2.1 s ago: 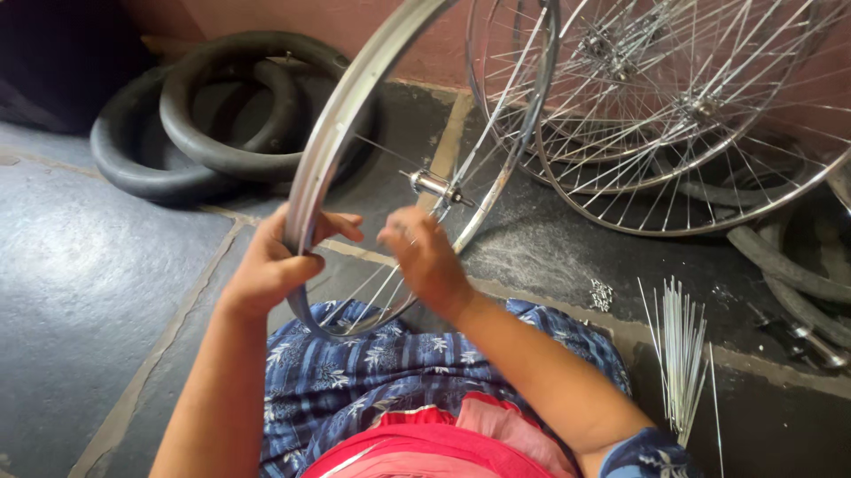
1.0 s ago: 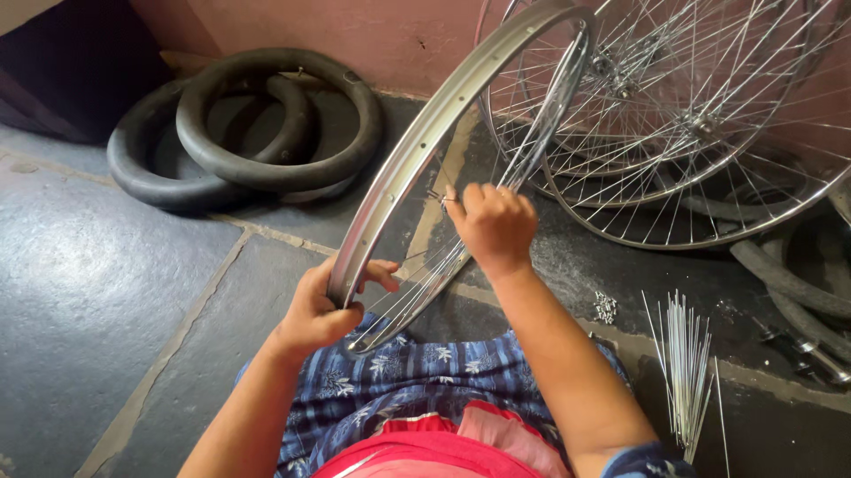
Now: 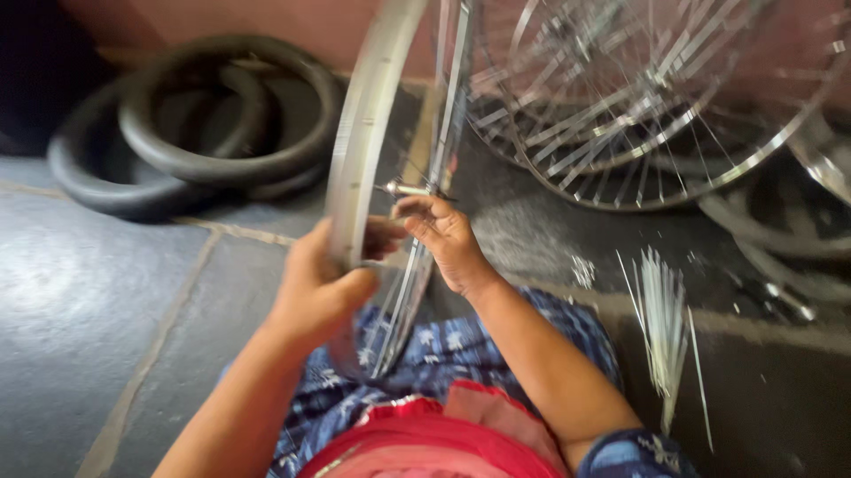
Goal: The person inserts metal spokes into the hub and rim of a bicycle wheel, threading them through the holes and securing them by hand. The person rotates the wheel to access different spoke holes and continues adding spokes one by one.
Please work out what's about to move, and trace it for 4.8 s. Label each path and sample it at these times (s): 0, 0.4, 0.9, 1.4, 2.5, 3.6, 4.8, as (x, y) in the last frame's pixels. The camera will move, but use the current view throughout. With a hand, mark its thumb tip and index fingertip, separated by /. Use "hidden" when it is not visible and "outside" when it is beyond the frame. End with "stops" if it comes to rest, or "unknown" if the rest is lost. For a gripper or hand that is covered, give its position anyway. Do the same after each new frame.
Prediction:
partly laced silver bicycle wheel: (406, 187) (393, 191) (409, 174) (412, 176) (442, 184) (439, 186) (435, 185)
left hand: (371, 275)/(389, 230) (317, 331)/(327, 277) (299, 269)/(322, 197) (360, 290)/(378, 256) (487, 252)/(495, 253) (497, 246)/(502, 252) (495, 253)/(511, 240)
right hand: (409, 225)/(405, 211) (547, 264)/(553, 251) (573, 271)/(574, 266) (540, 259)/(545, 252) (478, 371)/(475, 369) (525, 262)/(526, 249) (517, 275)/(502, 254)

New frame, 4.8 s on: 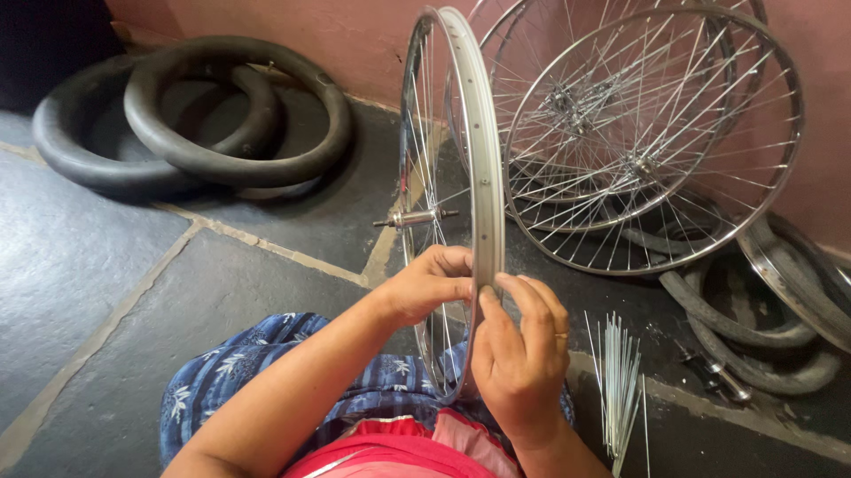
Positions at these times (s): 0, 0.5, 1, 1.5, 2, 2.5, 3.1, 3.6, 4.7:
partly laced silver bicycle wheel: (431, 215) (429, 216) (429, 216) (430, 216) (428, 214) (408, 205) (385, 207) (392, 208) (396, 214)
left hand: (476, 289)/(491, 280) (471, 289)/(491, 278) (480, 287)/(494, 291) (478, 290)/(493, 297) (468, 289)/(490, 280) (380, 287)/(383, 236) (230, 291)/(230, 261) (258, 307)/(275, 265) (282, 325)/(308, 271)
right hand: (496, 313)/(486, 290) (496, 316)/(486, 294) (485, 349)/(524, 319) (481, 353)/(513, 321) (468, 352)/(487, 316) (362, 382)/(388, 308) (426, 230)/(427, 216) (410, 205)/(417, 208) (419, 207)/(432, 211)

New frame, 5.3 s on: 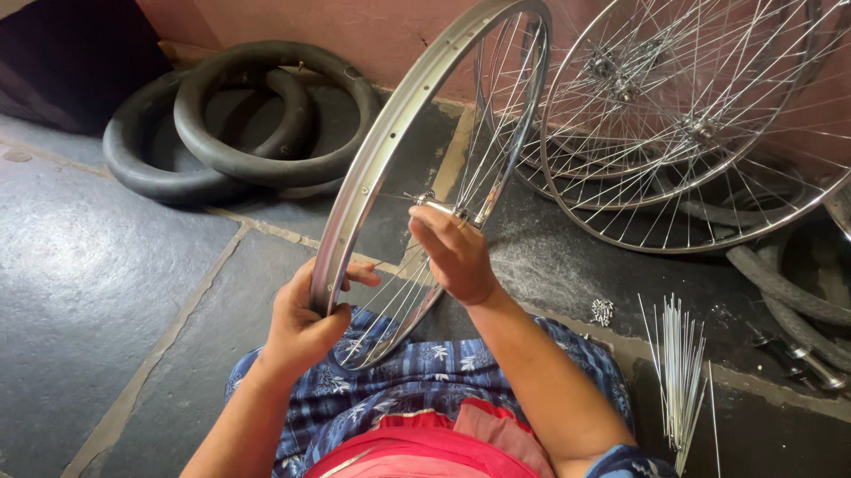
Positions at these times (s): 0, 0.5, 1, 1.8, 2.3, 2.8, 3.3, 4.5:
partly laced silver bicycle wheel: (428, 200) (432, 205) (436, 203) (434, 192) (418, 203) (415, 191) (405, 188) (455, 201)
left hand: (340, 311)/(358, 264) (348, 315)/(360, 265) (357, 328)/(375, 276) (393, 314)/(363, 258) (339, 345)/(352, 303) (293, 298)/(314, 249) (260, 272)/(278, 225) (490, 276)/(516, 250)
right hand: (429, 230)/(412, 219) (409, 242)/(389, 217) (442, 206)/(454, 190) (421, 219)/(420, 212) (506, 272)/(507, 257) (584, 324)/(596, 320) (592, 312)/(594, 311) (503, 365)/(501, 362)

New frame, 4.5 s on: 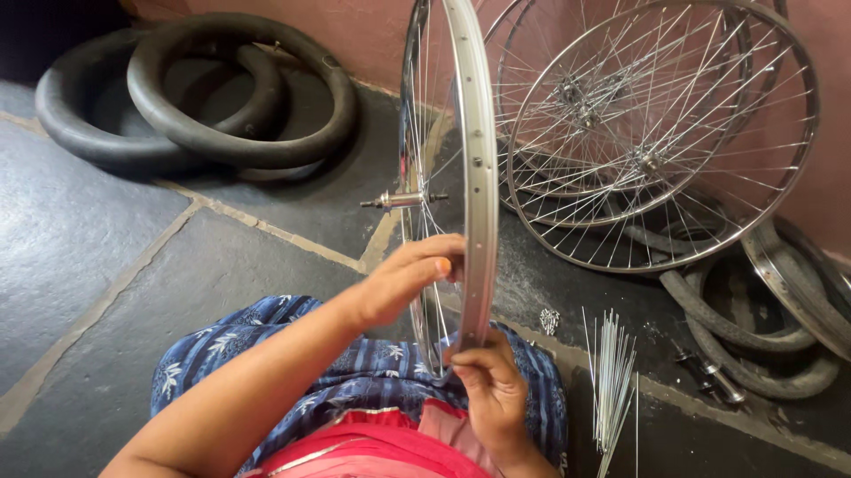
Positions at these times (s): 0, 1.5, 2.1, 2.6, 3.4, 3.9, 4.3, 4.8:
left hand: (451, 276)/(478, 253) (475, 261)/(482, 260) (477, 252)/(481, 248) (469, 246)/(480, 246) (468, 254)/(479, 250) (468, 258)/(476, 257) (463, 259)/(471, 258) (473, 265)/(482, 264)
right hand: (454, 365)/(452, 362) (503, 276)/(508, 265) (488, 258)/(496, 252) (486, 255)/(488, 244) (485, 260)/(484, 250) (482, 266)/(483, 252) (479, 271)/(478, 254) (510, 269)/(517, 261)

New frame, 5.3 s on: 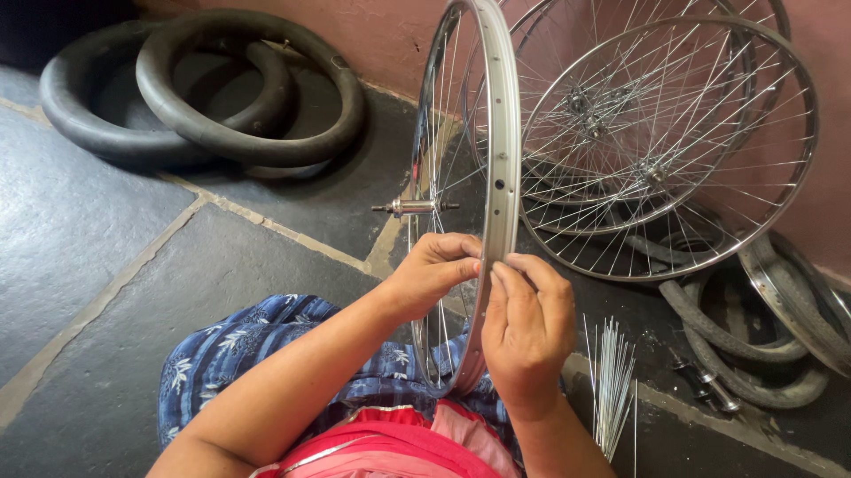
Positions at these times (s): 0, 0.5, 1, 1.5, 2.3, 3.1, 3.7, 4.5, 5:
left hand: (482, 266)/(491, 265) (478, 261)/(487, 260) (468, 272)/(480, 260) (462, 274)/(480, 261) (460, 265)/(476, 272) (460, 264)/(470, 266) (455, 276)/(470, 254) (465, 267)/(485, 267) (461, 273)/(481, 277)
right hand: (499, 271)/(505, 264) (493, 267)/(496, 258) (487, 292)/(485, 274) (479, 307)/(475, 280) (478, 310)/(474, 279) (481, 319)/(479, 278) (478, 323)/(495, 283) (475, 322)/(507, 280) (471, 327)/(504, 294)

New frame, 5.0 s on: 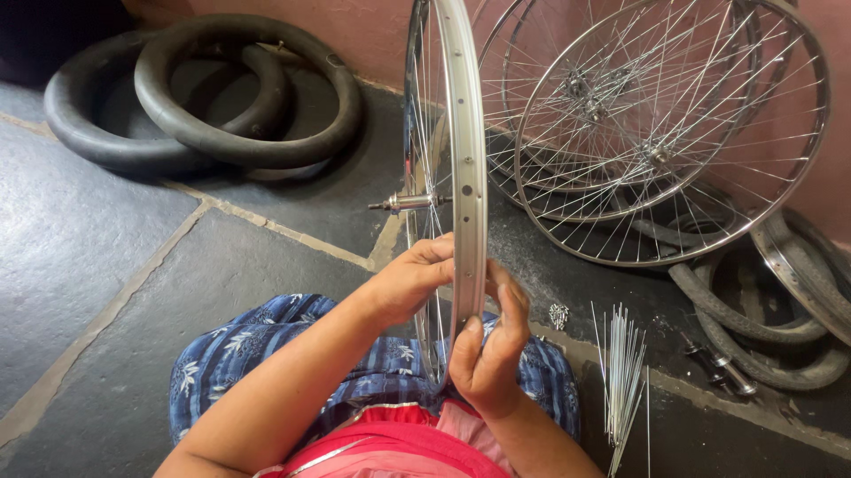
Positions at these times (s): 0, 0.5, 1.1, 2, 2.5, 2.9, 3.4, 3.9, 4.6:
partly laced silver bicycle wheel: (425, 200) (422, 200) (379, 172) (358, 238) (373, 243) (376, 232) stops
left hand: (463, 266)/(484, 269) (452, 264)/(467, 270) (310, 153)/(303, 92) (263, 306)/(238, 285) (254, 253)/(238, 263) (246, 268)/(235, 264) (255, 266)/(246, 278) (245, 259)/(248, 276) (241, 262)/(247, 280)
right hand: (475, 319)/(505, 285) (463, 341)/(498, 310) (389, 334)/(385, 299) (467, 280)/(460, 286) (480, 287)/(485, 282) (492, 274)/(500, 278) (489, 277)/(504, 281) (485, 278)/(490, 287) (500, 271)/(494, 287)

